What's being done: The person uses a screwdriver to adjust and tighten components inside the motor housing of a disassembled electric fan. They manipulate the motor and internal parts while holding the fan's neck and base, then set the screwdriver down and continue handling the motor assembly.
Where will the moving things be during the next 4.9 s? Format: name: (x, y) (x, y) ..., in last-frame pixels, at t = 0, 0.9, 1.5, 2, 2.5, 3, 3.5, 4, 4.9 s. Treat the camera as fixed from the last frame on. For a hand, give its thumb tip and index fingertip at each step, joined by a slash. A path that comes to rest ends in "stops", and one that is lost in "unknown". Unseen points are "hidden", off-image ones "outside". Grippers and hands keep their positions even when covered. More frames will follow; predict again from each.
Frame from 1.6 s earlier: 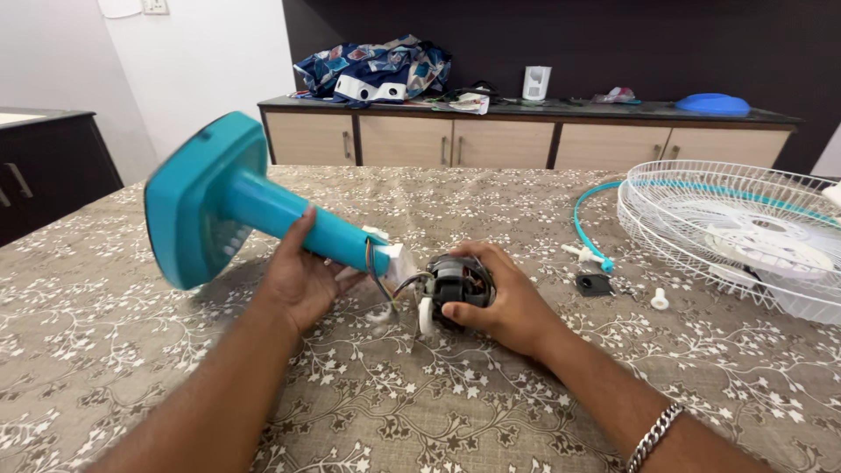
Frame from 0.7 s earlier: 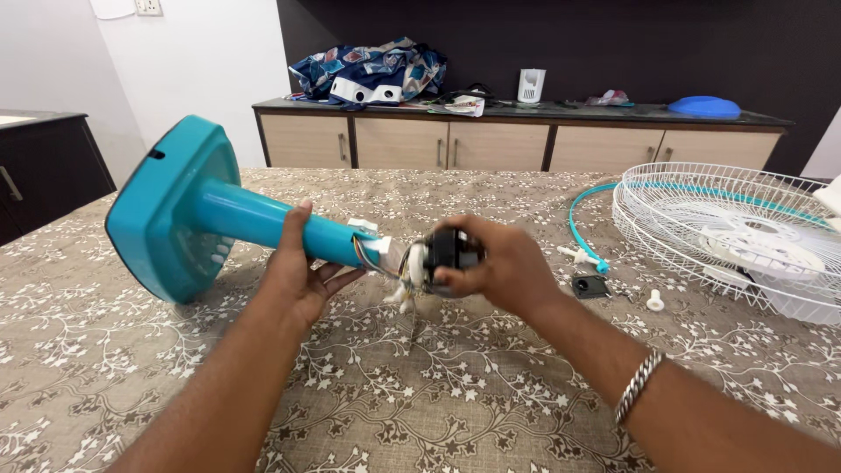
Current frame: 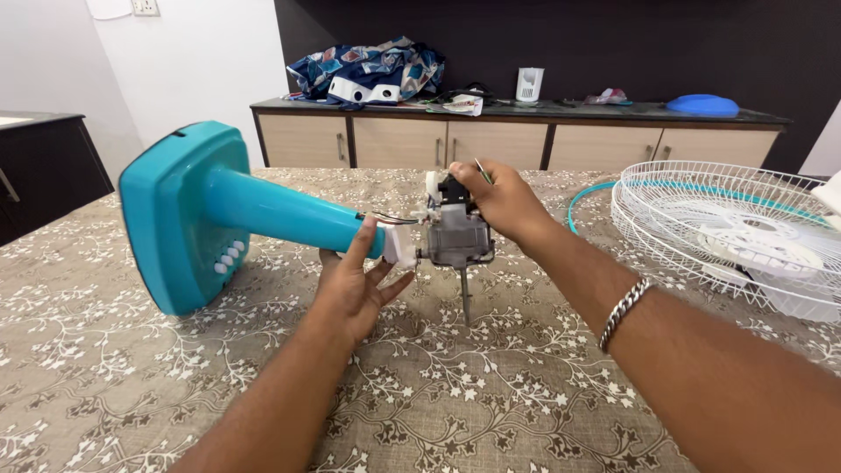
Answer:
teal fan base with neck: (234, 204) (266, 198) (263, 197) (259, 199) (246, 203) (194, 199) (176, 212) (172, 210) (221, 210)
grey and black fan motor: (456, 229) (463, 269) (463, 269) (464, 266) (459, 270) (441, 220) (442, 262) (433, 269) (428, 271)
green screwdriver: (485, 175) (533, 254) (471, 272) (527, 236) (500, 220) (481, 161) (473, 269) (456, 265) (476, 246)
left hand: (372, 223)/(345, 222) (396, 249)/(374, 241) (397, 249)/(359, 240) (396, 246)/(370, 234) (377, 237)/(369, 234) (333, 206)/(329, 206) (345, 209)/(312, 221) (350, 216)/(301, 231) (348, 240)/(349, 238)
right hand: (455, 166)/(454, 182) (512, 232)/(498, 218) (468, 285)/(465, 262) (502, 229)/(519, 252) (453, 228)/(449, 249) (419, 254)/(464, 191) (435, 306)/(468, 258) (447, 311)/(458, 259) (454, 270)/(469, 267)

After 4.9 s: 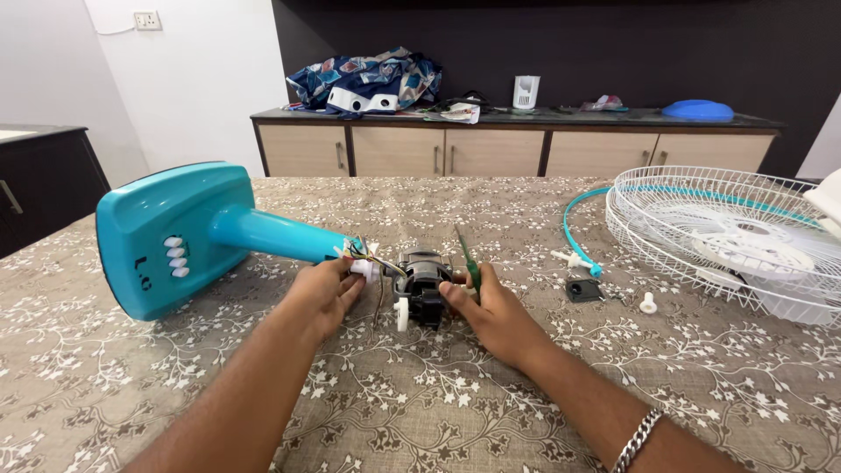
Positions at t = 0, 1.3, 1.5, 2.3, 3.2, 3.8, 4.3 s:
teal fan base with neck: (223, 231) (228, 233) (228, 233) (228, 233) (239, 241) stops
grey and black fan motor: (423, 288) (428, 286) (427, 288) (429, 291) (433, 263) (430, 260) (427, 255)
green screwdriver: (469, 263) (472, 263) (472, 263) (468, 270) (499, 250) (498, 237) (501, 229)
left hand: (346, 257)/(347, 256) (396, 318)/(369, 290) (345, 268)/(352, 290) (409, 268)/(404, 275) (390, 254)/(393, 266) (413, 286)/(397, 267) (391, 280)/(387, 268)
right hand: (447, 287)/(463, 283) (463, 273)/(472, 298) (464, 271)/(473, 296) (449, 317)/(463, 289) (461, 266)/(481, 266) (458, 257)/(484, 261) (453, 255)/(481, 258)

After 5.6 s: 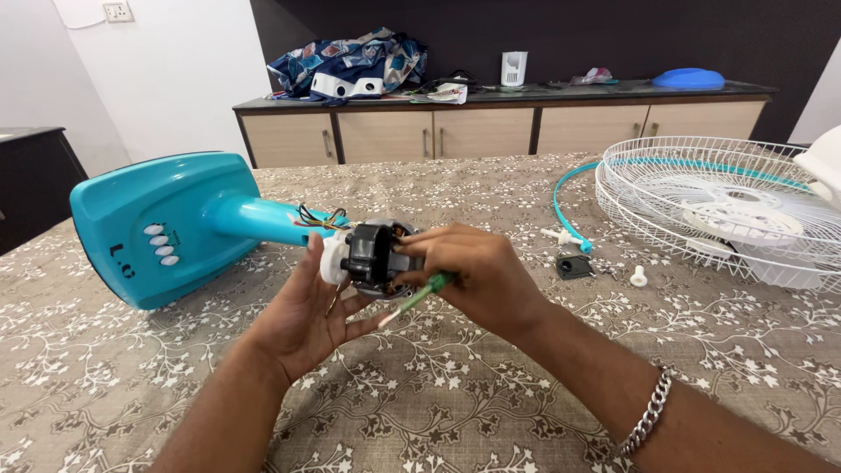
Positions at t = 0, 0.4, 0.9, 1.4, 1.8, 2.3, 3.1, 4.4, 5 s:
teal fan base with neck: (210, 221) (201, 217) (148, 198) (133, 210) (128, 237) (139, 237) (174, 249) (164, 240) (190, 268)
grey and black fan motor: (374, 258) (359, 284) (352, 281) (379, 291) (409, 303) (439, 271) (457, 288) (449, 303) (448, 292)
green screwdriver: (420, 294) (398, 349) (416, 332) (451, 235) (469, 237) (482, 201) (486, 216) (487, 225) (477, 222)
left hand: (310, 233)/(374, 239) (335, 222)/(373, 280) (335, 282)/(361, 255) (371, 304)/(359, 249) (364, 311)/(355, 291) (235, 208)/(238, 198) (288, 210)/(271, 221) (150, 274)/(241, 227) (186, 291)/(237, 264)
right hand: (411, 278)/(426, 279) (399, 314)/(414, 312) (384, 321)/(418, 318) (403, 255)/(426, 259) (417, 251)/(442, 260) (434, 211)/(435, 241) (450, 232)/(457, 250) (441, 239)/(447, 268) (447, 232)/(480, 266)

